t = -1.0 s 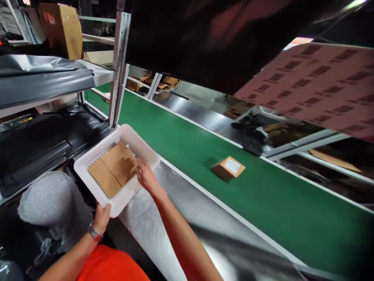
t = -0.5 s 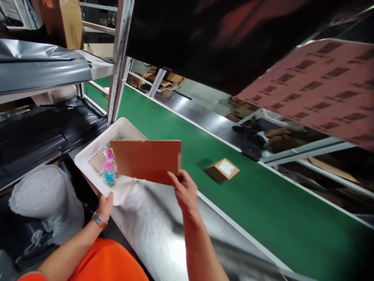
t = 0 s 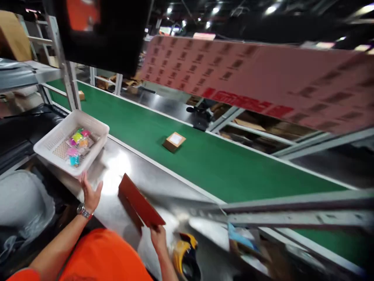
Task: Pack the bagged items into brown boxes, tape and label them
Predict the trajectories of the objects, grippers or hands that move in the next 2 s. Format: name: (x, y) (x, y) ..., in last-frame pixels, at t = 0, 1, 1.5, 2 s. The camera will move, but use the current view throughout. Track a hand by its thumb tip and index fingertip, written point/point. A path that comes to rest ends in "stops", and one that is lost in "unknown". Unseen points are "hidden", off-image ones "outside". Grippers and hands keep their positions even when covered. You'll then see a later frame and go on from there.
left hand: (100, 180)/(84, 172) (127, 204)/(129, 191) (137, 224)/(130, 200) (132, 207)/(126, 187)
right hand: (148, 217)/(149, 222) (157, 218)/(154, 208) (140, 209)/(143, 206) (151, 204)/(146, 204)

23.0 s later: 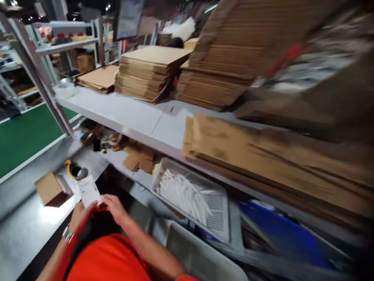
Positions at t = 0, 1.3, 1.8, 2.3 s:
white shipping label: hidden (93, 202) (97, 217) (96, 221)

